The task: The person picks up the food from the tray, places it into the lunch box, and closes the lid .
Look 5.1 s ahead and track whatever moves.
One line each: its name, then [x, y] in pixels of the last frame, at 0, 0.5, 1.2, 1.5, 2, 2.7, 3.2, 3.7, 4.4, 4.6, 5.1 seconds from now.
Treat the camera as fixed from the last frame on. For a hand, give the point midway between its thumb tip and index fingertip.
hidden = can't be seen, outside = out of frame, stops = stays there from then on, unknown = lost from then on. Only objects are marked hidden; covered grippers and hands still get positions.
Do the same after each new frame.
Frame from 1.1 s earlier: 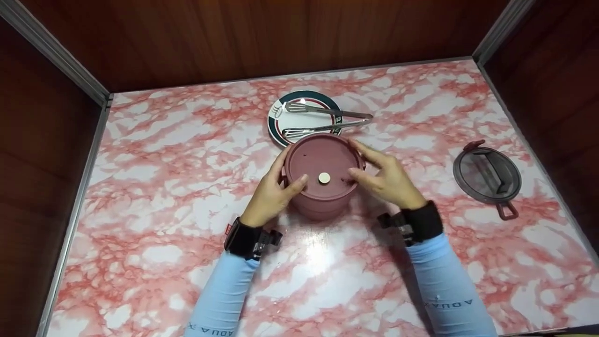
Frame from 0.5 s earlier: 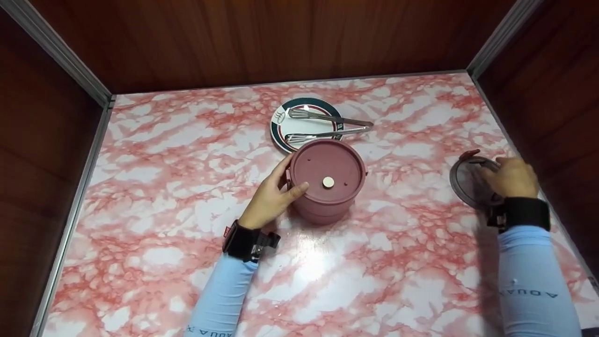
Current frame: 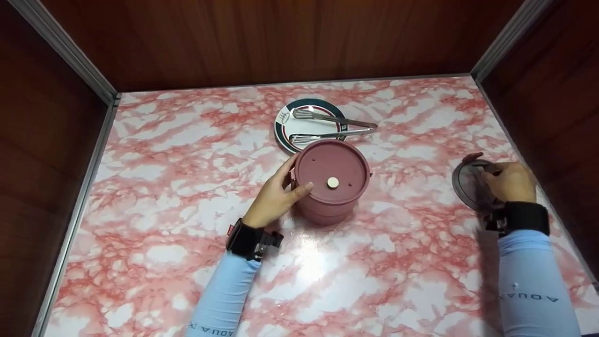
transparent gray lid with handle: [482, 185] [475, 161] [395, 144] [352, 156] [333, 165] [330, 169] stops
right hand: [490, 168] [483, 139] [397, 126] [352, 142] [325, 153] stops

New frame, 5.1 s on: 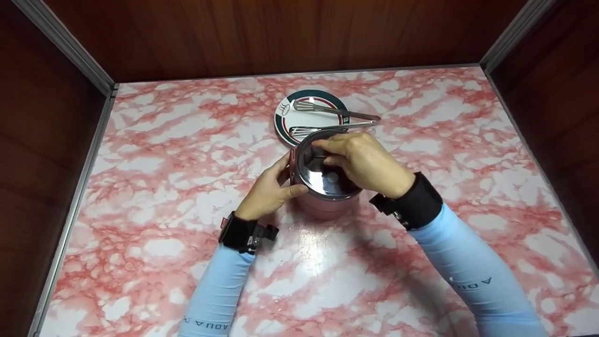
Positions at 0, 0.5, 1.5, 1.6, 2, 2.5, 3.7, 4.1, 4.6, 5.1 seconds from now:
left hand: [306, 162] [307, 163] [297, 151] [296, 151] [288, 156] [302, 161] [303, 162] [310, 152] [311, 156] [310, 165]
right hand: [322, 150] [322, 151] [372, 148] [373, 149] [377, 152] [377, 161] [373, 163] [363, 157] [363, 159] [359, 167]

